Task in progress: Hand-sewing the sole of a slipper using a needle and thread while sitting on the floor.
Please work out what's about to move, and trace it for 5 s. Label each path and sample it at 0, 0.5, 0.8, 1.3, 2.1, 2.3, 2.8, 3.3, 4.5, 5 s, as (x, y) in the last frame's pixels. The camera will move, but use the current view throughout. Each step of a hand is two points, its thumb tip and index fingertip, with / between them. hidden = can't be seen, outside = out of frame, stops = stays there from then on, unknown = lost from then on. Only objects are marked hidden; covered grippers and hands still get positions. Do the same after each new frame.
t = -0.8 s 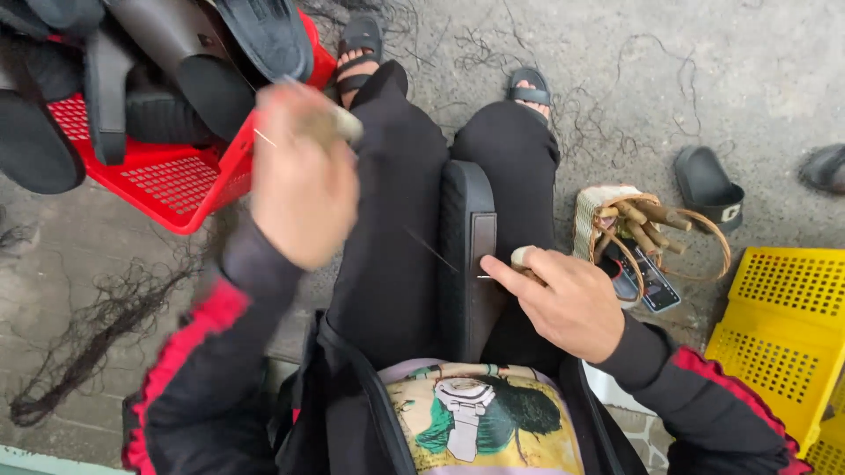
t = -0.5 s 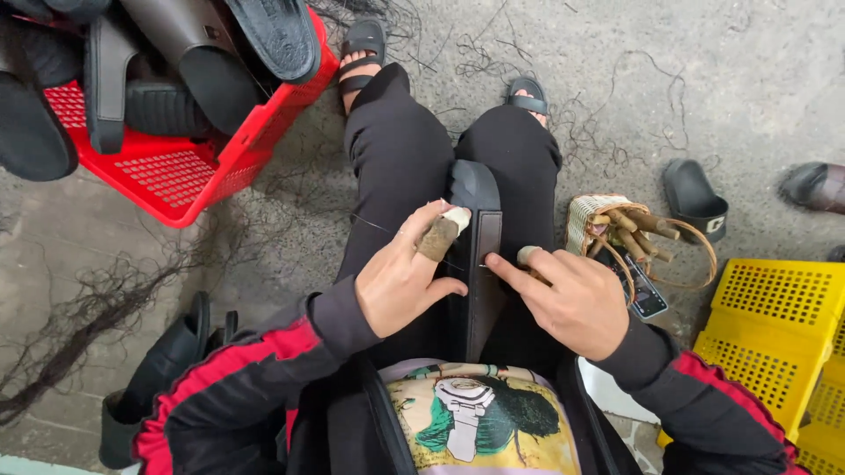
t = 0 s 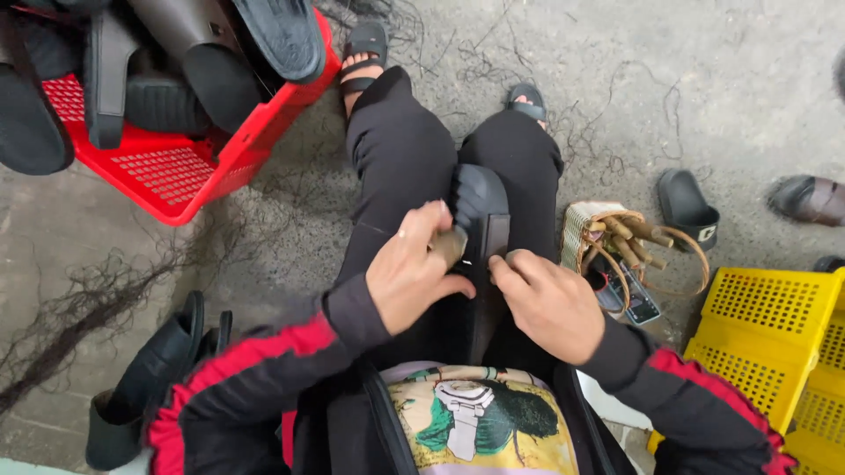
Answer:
metal sewing needle: (467, 261) (497, 285) (515, 301) (508, 288) (536, 336) (523, 315) (490, 264) hidden hidden hidden
black sewing thread: (374, 228) (377, 248) (379, 261) (378, 265) (377, 234) (377, 226) (376, 204) (365, 221) (381, 261) (382, 260)
left hand: (476, 286)/(458, 234) (471, 291)/(463, 267) (479, 285)/(480, 300) (485, 308)/(468, 310) (457, 260)/(480, 272) (454, 126)/(478, 189) (456, 262)/(451, 211) (480, 274)/(465, 214) (481, 303)/(463, 311) (487, 302)/(463, 305)
right hand: (507, 276)/(493, 257) (522, 294)/(497, 268) (551, 310)/(528, 292) (536, 306)/(522, 287) (529, 305)/(515, 293) (519, 288)/(502, 274) (534, 274)/(497, 257) (511, 272)/(488, 253) (601, 328)/(600, 296) (582, 321)/(592, 301)

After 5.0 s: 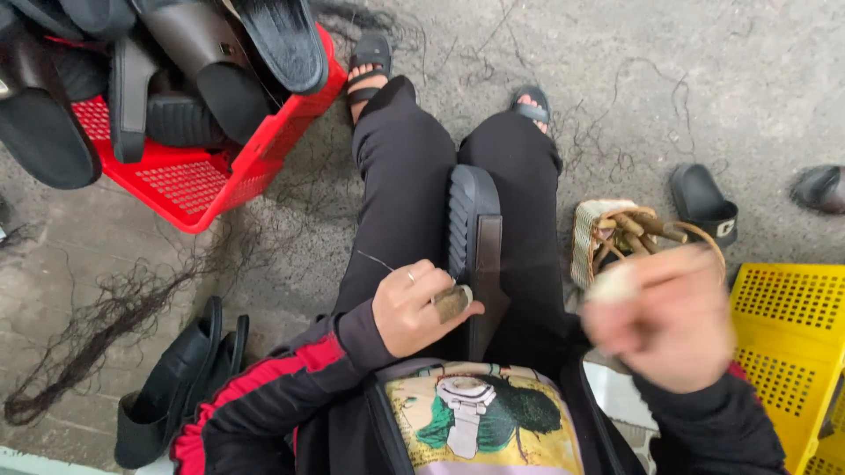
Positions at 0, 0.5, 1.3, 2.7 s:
black sewing thread: (375, 260) (374, 244) (372, 221) (373, 265)
left hand: (477, 298)/(454, 301) (448, 196)/(474, 229) (469, 272)/(451, 216) (472, 278)/(478, 286)
right hand: (572, 315)/(580, 295) (515, 286)/(501, 281) (523, 268)/(487, 248) (534, 273)/(520, 260)

